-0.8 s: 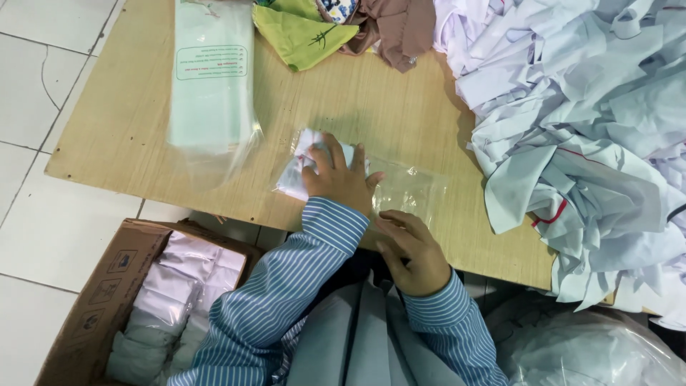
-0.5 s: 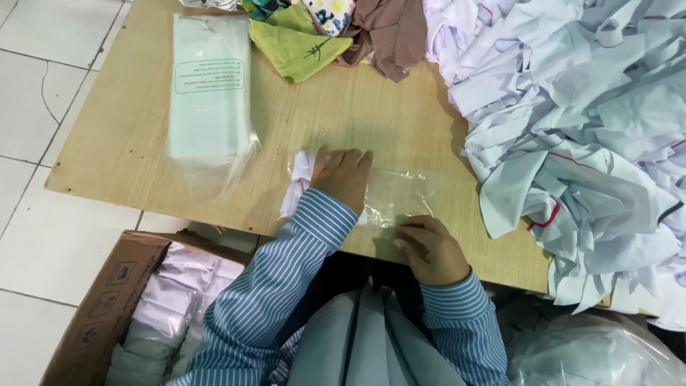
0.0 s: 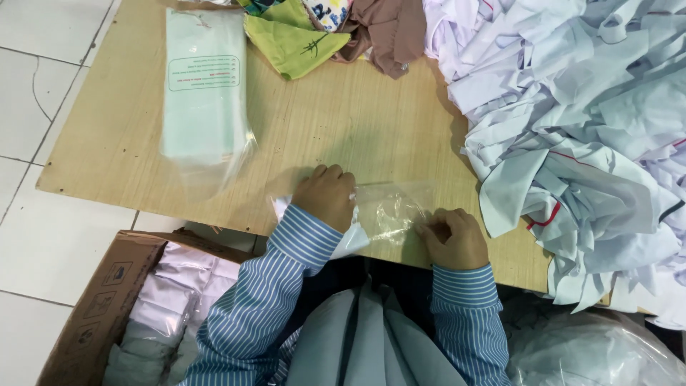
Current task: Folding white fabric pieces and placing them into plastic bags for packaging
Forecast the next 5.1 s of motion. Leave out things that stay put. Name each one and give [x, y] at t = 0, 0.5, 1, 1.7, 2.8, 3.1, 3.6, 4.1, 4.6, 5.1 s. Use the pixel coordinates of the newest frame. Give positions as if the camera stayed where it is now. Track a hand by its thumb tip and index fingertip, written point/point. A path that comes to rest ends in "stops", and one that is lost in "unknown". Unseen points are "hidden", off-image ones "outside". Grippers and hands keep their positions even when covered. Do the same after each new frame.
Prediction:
clear plastic bag with folded white fabric: [354, 214] [382, 224] [392, 216] [392, 215] [393, 221] [388, 205] [421, 189] [395, 221] [394, 203] [392, 198]
left hand: [351, 198]/[345, 198] [371, 220]/[363, 198] [373, 207]/[371, 206] [377, 212]/[376, 210] [384, 218]/[382, 214] [367, 200]/[367, 207] [395, 184]/[408, 181] [376, 246]/[381, 245] [365, 222]/[368, 228] [362, 197]/[359, 208]
right hand: [421, 228]/[434, 222] [464, 203]/[479, 197] [468, 163]/[485, 157] [495, 153]/[486, 149] [420, 141]/[424, 140] [459, 177]/[447, 166] [452, 220]/[454, 199] [413, 264]/[413, 258] [431, 231]/[420, 226] [419, 195]/[419, 206]

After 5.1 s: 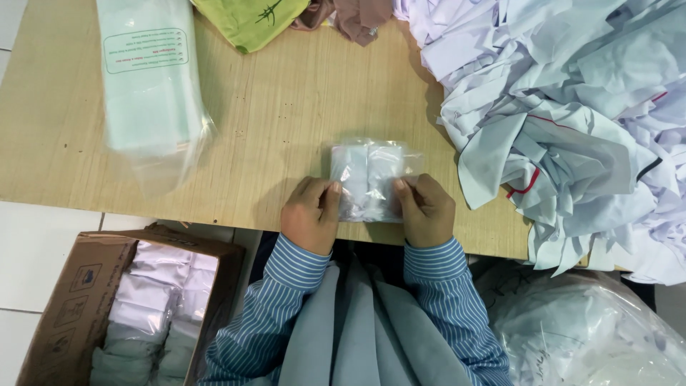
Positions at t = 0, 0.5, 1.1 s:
left hand: [337, 183]/[336, 195] [342, 177]/[332, 192] [338, 163]/[320, 161]
right hand: [397, 177]/[398, 187] [400, 177]/[435, 148] [392, 211]/[383, 172]

